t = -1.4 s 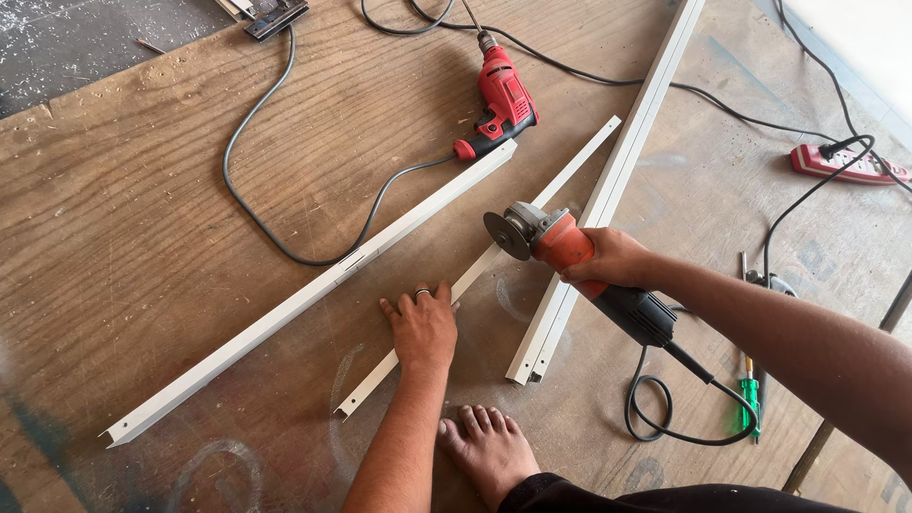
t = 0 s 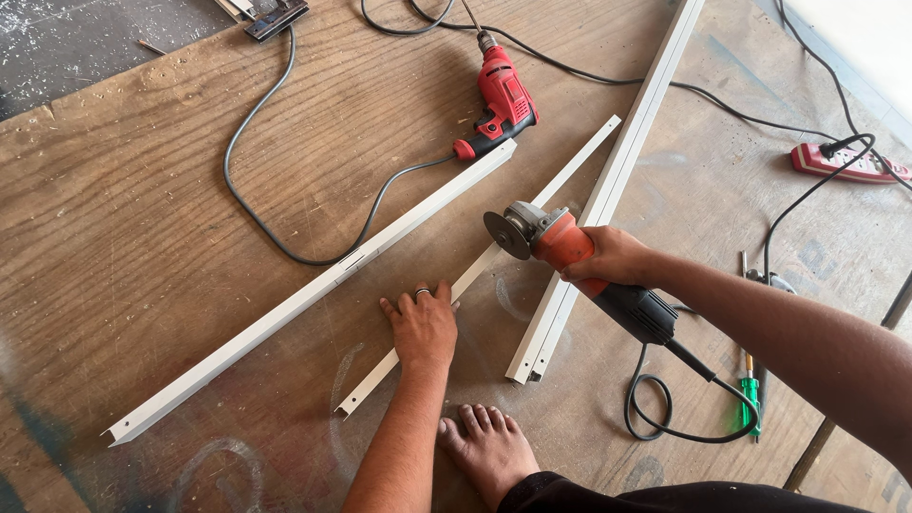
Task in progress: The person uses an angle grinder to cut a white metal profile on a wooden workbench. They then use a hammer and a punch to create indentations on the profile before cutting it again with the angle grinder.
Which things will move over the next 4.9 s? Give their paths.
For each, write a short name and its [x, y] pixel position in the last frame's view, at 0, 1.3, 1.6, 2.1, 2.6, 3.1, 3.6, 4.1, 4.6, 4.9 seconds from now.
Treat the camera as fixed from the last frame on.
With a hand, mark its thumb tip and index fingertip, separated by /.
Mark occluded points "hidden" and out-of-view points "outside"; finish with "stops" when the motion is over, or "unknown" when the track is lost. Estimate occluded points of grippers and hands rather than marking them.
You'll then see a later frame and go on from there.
orange and black angle grinder: [581, 268] [624, 249] [626, 244] [603, 251] [564, 240] [552, 239] stops
short white metal profile: [314, 291] [314, 291] [314, 291] [412, 259] [431, 255] stops
left hand: [453, 307]/[435, 292] [452, 306]/[428, 293] [391, 298]/[357, 280] [404, 281]/[390, 272] [425, 276]/[410, 265] stops

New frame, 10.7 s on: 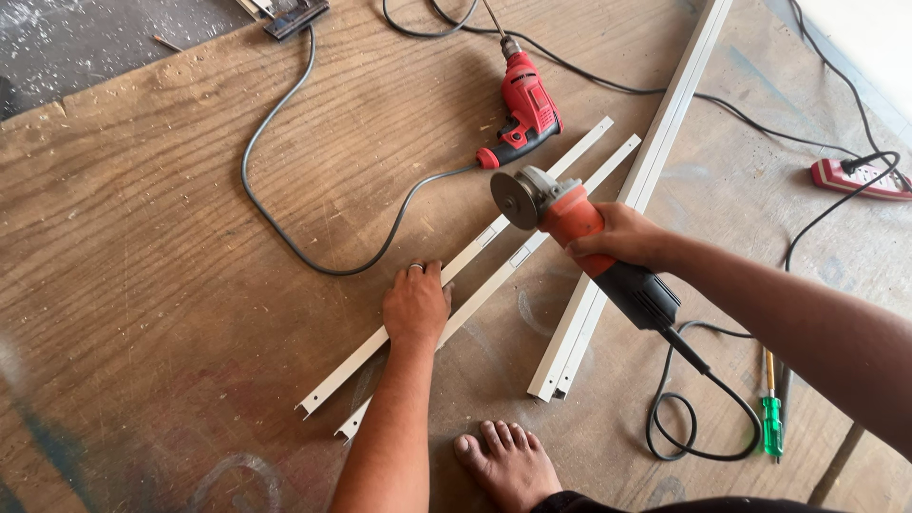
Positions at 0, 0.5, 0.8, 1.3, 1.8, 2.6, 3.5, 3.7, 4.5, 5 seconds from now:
orange and black angle grinder: [590, 245] [581, 259] [573, 260] stops
left hand: [450, 285]/[434, 266] [443, 291]/[428, 283] stops

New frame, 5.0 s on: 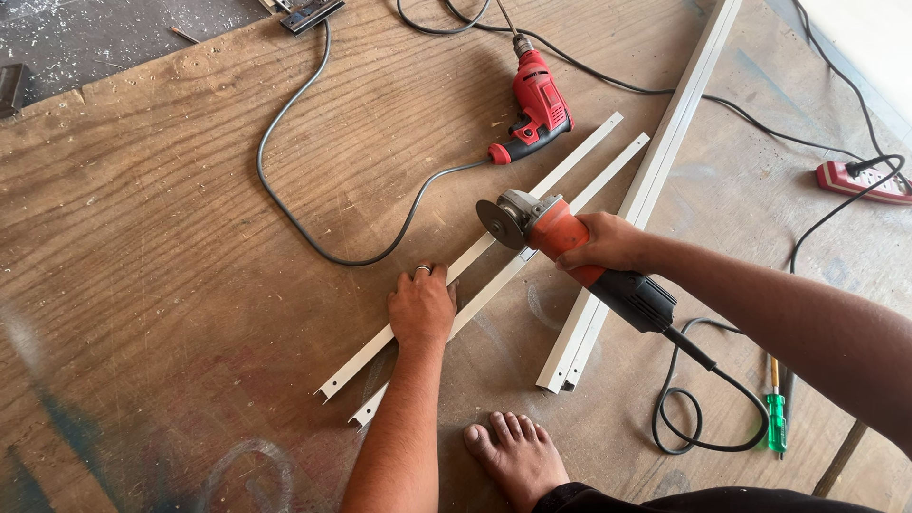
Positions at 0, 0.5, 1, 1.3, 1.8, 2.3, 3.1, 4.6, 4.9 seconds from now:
orange and black angle grinder: [577, 256] [577, 257] [577, 257] [576, 257] [577, 259] [577, 259] [576, 260] [639, 298] [691, 302]
short white metal profile: [469, 256] [469, 257] [468, 256] [468, 256] [468, 257] [468, 255] [469, 257] [442, 249] [442, 249]
left hand: [454, 287]/[437, 274] [454, 286]/[436, 273] [453, 287]/[436, 274] [454, 287]/[436, 274] [454, 287]/[435, 275] [453, 287]/[436, 273] [454, 287]/[437, 273] [663, 387]/[599, 335] [668, 413]/[622, 343]
right hand: [489, 455]/[472, 427] [492, 454]/[471, 427] [487, 456]/[468, 427] [489, 456]/[469, 427] [486, 454]/[468, 425] [487, 455]/[470, 426] [491, 454]/[470, 425] [659, 272]/[603, 285] [700, 265]/[646, 268]

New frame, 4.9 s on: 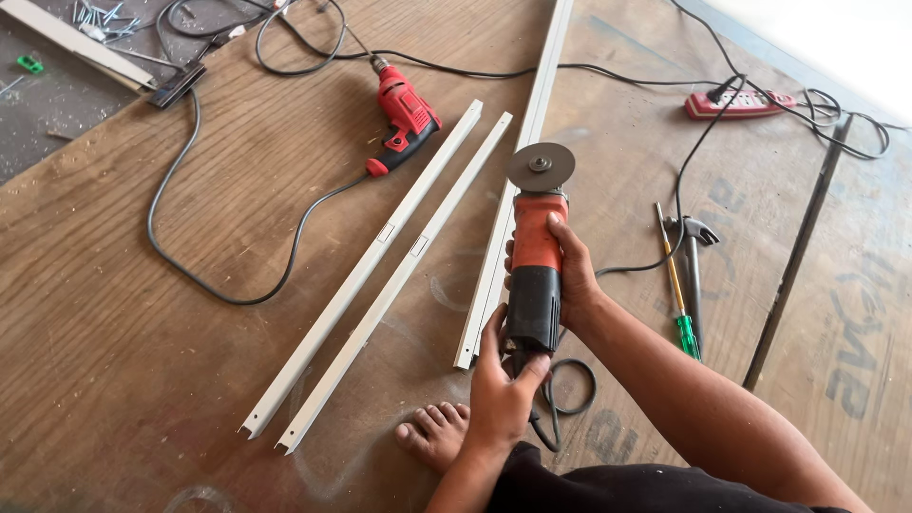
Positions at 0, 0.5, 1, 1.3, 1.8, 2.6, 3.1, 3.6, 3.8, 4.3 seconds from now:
orange and black angle grinder: [536, 252] [548, 261] [570, 266] [585, 247] [573, 213] [571, 192] [561, 192] stops
short white metal profile: [398, 279] [398, 279] [398, 279] [398, 279] [398, 279] [408, 265] [366, 305] [332, 341] [334, 346] [328, 356]
short white metal profile: [365, 266] [365, 266] [365, 266] [365, 266] [365, 266] [378, 262] [352, 302] [318, 336] [321, 340] [315, 348]
green-handled screwdriver with yellow shaft: [677, 286] [677, 286] [677, 286] [677, 286] [677, 286] [677, 286] [677, 286] [669, 279] [693, 281] [715, 278]
left hand: [544, 357]/[504, 306] [551, 359]/[508, 310] [585, 327]/[572, 334] [606, 322]/[565, 317] [509, 291]/[474, 261] [386, 314]/[342, 292] [350, 353]/[319, 334] [300, 406]/[268, 383] [299, 412]/[270, 398] [294, 417]/[267, 405]
right hand: [549, 217]/[516, 232] [557, 227]/[527, 243] [578, 236]/[543, 248] [555, 259]/[564, 270] [546, 227]/[566, 232] [546, 217]/[582, 218] [549, 235]/[577, 229] [669, 309]/[699, 310] [512, 357]/[513, 329] [404, 417]/[415, 387]

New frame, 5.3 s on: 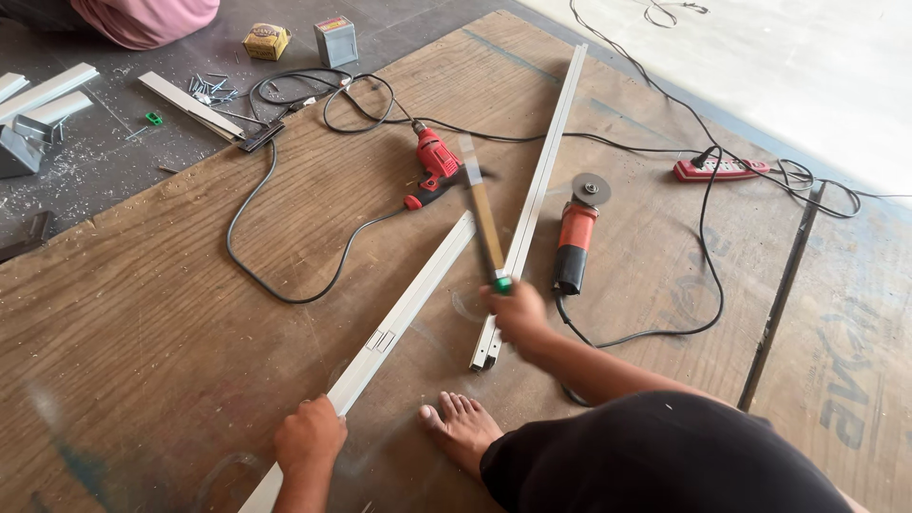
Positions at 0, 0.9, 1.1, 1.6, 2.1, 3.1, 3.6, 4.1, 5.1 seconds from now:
green-handled screwdriver with yellow shaft: [486, 225] [436, 264] [406, 277] [221, 313] [140, 389] [35, 443] [63, 484] [50, 472] [9, 511]
dark metal claw hammer: [482, 232] [435, 281] [406, 292] [264, 328] [233, 342] [258, 334] [251, 302] [160, 358] [247, 324]
left hand: [342, 420]/[324, 417] [335, 440]/[319, 410] [327, 444]/[312, 407] [255, 398]/[279, 383] [144, 416]/[182, 385] [46, 435]/[49, 428] [79, 466]/[98, 453] [65, 449]/[79, 437] [17, 493]/[41, 476]
right hand: [490, 289]/[495, 299] [451, 320]/[461, 330] [427, 335]/[437, 343] [260, 363]/[276, 378] [219, 370]/[233, 361] [232, 334]/[275, 322] [234, 304]/[236, 313] [203, 369]/[176, 344] [251, 340]/[258, 326]

